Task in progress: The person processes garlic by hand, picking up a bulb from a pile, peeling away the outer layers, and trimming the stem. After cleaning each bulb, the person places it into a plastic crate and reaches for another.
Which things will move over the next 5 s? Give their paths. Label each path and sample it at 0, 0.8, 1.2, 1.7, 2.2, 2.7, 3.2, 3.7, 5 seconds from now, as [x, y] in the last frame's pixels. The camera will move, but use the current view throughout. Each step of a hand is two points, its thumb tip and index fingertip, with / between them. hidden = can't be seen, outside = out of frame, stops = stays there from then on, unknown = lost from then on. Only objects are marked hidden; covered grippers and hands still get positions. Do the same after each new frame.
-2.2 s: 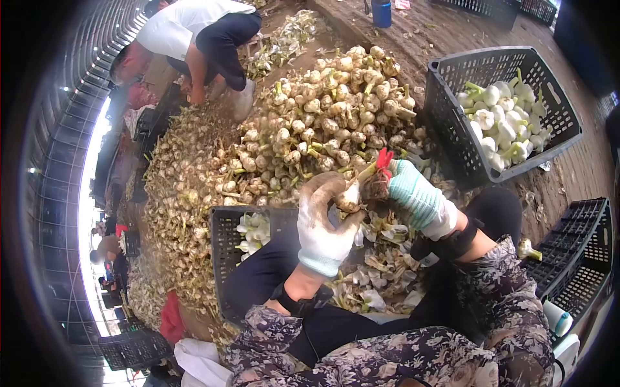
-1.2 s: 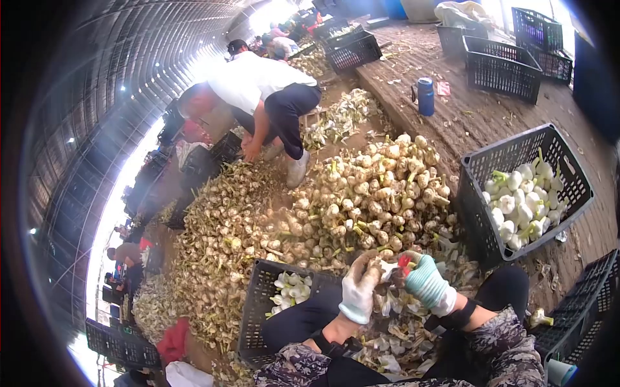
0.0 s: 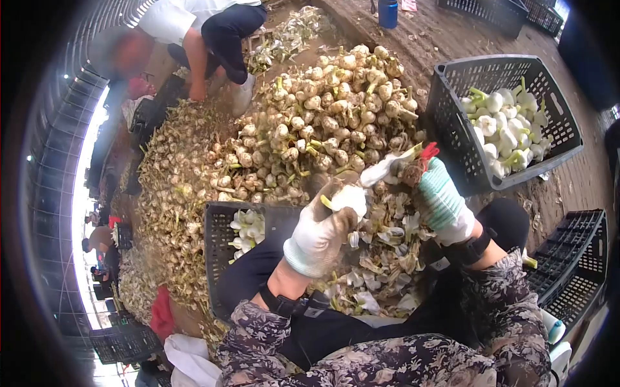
small knife with red handle: [425, 157] [414, 196] [405, 199] [408, 183] [412, 180] [418, 181] [405, 188] [379, 210] [393, 208]
garlic bulb with green stem: [349, 201] [366, 210] [366, 216] [359, 212] [363, 212] [361, 211] [365, 208] [343, 225] [340, 206]
left hand: [341, 209]/[342, 177] [373, 221]/[358, 183] [370, 223]/[354, 185] [363, 220]/[353, 184] [362, 222]/[353, 181] [356, 220]/[353, 180] [355, 217]/[351, 180] [324, 195]/[329, 178] [306, 182]/[347, 182]
right hand: [405, 158]/[397, 160] [388, 201]/[383, 196] [386, 204]/[380, 196] [394, 195]/[387, 193] [389, 185]/[387, 183] [397, 188]/[391, 184] [392, 193]/[384, 192] [362, 223]/[360, 219] [361, 209]/[363, 204]

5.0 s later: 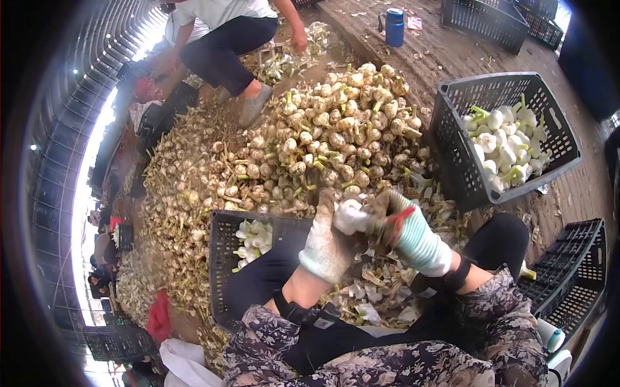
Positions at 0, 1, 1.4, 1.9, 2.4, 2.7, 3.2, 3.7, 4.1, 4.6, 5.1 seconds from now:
small knife with red handle: [398, 219] [374, 243] [395, 194] [431, 148] [375, 195] [376, 133] [418, 198] [425, 184] [397, 189] [418, 186] [394, 195]
garlic bulb with green stem: [349, 217] [327, 212] [334, 222] [255, 221] hidden hidden hidden hidden hidden hidden hidden
garlic bulb with green stem: hidden hidden hidden hidden hidden [342, 171] [352, 212] [359, 209] [352, 208] [334, 202] [353, 211]
left hand: [318, 193]/[355, 194] [304, 194]/[326, 190] [318, 199]/[334, 201] [237, 210]/[241, 196] [306, 206]/[297, 190] [306, 204]/[299, 186] [365, 228]/[342, 191] [372, 226]/[353, 184] [361, 225]/[341, 183] [346, 212]/[323, 186] [362, 227]/[348, 193]
right hand: [369, 219]/[371, 215] [370, 232]/[360, 211] [376, 201]/[367, 186] [413, 164]/[407, 157] [379, 189]/[381, 174] [366, 146]/[359, 149] [381, 195]/[373, 204] [386, 199]/[375, 199] [377, 199]/[371, 195] [383, 204]/[376, 190] [369, 198]/[370, 202]

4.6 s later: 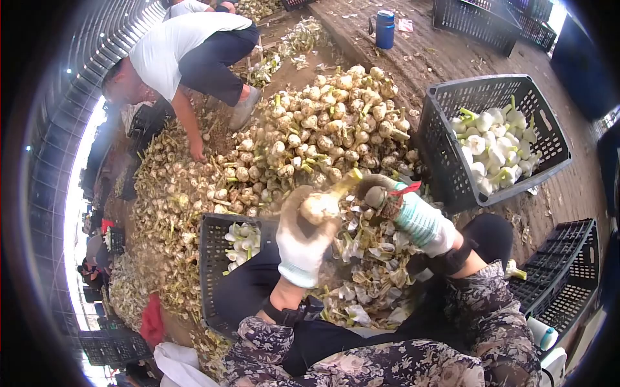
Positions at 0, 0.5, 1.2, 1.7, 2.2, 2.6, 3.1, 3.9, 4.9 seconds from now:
small knife with red handle: [404, 191] [379, 200] [372, 224] [404, 181] [378, 249] [393, 199] [390, 198] [382, 218] [359, 298]
garlic bulb with green stem: [320, 207] [339, 216] [337, 218] [351, 222] [333, 222] [331, 233] [332, 228] [322, 227] [319, 241]
left hand: [332, 217]/[309, 191] [348, 231]/[333, 198] [343, 224]/[329, 196] [349, 241]/[346, 201] [335, 233]/[333, 193] [319, 212]/[327, 190] [312, 205]/[326, 189] [300, 201]/[315, 192] [302, 207]/[326, 204]
right hand: [369, 208]/[362, 194] [353, 203]/[355, 207] [362, 215]/[356, 204] [386, 185]/[379, 188] [380, 238]/[362, 208] [366, 206]/[362, 194] [384, 203]/[366, 222] [372, 223]/[370, 220] [355, 292]/[339, 284]

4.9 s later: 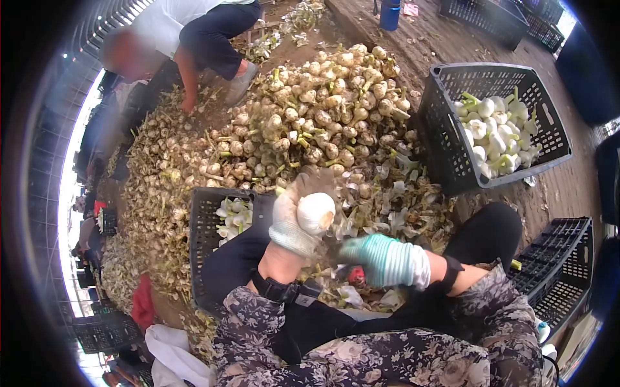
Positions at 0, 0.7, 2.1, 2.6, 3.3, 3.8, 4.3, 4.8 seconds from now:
small knife with red handle: [356, 275] [492, 149] [392, 181] [391, 178] [391, 170] [399, 154] [386, 161] [386, 176]
garlic bulb with green stem: [315, 213] [463, 121] hidden hidden hidden hidden hidden hidden
garlic bulb with green stem: hidden hidden [352, 186] [348, 188] [338, 183] [340, 182] [341, 188] [330, 184]
left hand: [298, 176]/[324, 173] [252, 175]/[265, 158] [363, 205]/[339, 176] [360, 205]/[333, 174] [362, 200]/[324, 167] [357, 201]/[325, 170] [364, 199]/[331, 166] [307, 174]/[333, 175]
right hand: [351, 269]/[334, 259] [460, 133]/[436, 119] [356, 184]/[359, 179] [359, 184]/[357, 183] [353, 178]/[345, 169] [375, 162]/[351, 167] [364, 177]/[351, 172] [353, 188]/[345, 174]

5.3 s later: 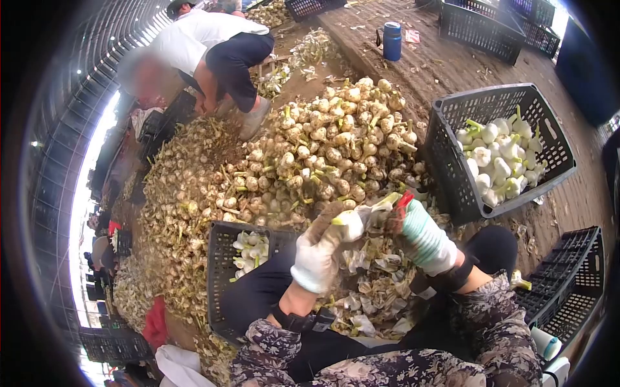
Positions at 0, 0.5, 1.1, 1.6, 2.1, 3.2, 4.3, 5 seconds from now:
small knife with red handle: [403, 202] [379, 263] [395, 228] [404, 208] [407, 212] [365, 267] [376, 237] [357, 212]
garlic bulb with green stem: [350, 225] [348, 233] [360, 236] [353, 234] [355, 229] [340, 251] hidden hidden
left hand: [344, 234]/[346, 208] [353, 244]/[343, 210] [366, 247]/[349, 206] [354, 244]/[346, 207] [351, 243]/[345, 210] [329, 232]/[335, 212] [174, 246]/[179, 235] [269, 210]/[281, 201]
right hand: [378, 217]/[369, 224] [379, 249]/[375, 223] [376, 231]/[375, 226] [380, 216]/[372, 220] [372, 226]/[365, 214] [357, 260]/[342, 233] [373, 240]/[367, 228] [358, 211]/[359, 205]

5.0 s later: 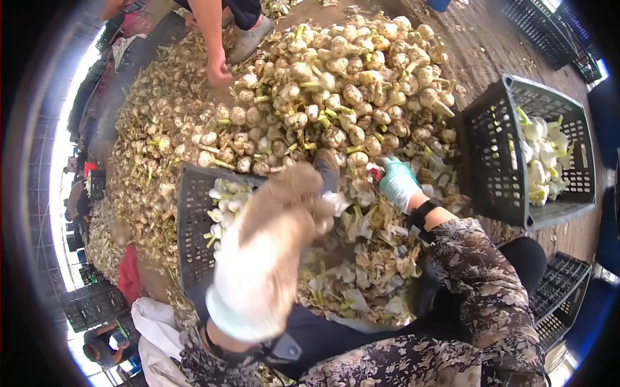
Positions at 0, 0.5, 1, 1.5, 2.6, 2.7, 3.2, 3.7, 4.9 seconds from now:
small knife with red handle: [375, 174] [386, 175] [405, 177] [442, 180] [480, 227] [483, 234] [455, 224] [476, 231] [453, 255]
garlic bulb with green stem: hidden hidden hidden [373, 179] [420, 237] [418, 239] [398, 230] [405, 227] [413, 242]
left hand: [296, 213]/[306, 176] [349, 232]/[342, 187] [359, 226]/[363, 188] [334, 199]/[345, 175] [419, 258]/[428, 204] [420, 261]/[428, 208] [387, 223]/[395, 194] [414, 246]/[387, 185] [416, 267]/[407, 212]
right hand: [376, 173]/[378, 166] [361, 183]/[363, 164] [347, 174]/[351, 164] [388, 202]/[380, 153] [450, 221]/[430, 214] [453, 231]/[434, 221] [431, 232]/[422, 222] [446, 240]/[437, 235] [439, 255]/[441, 241]

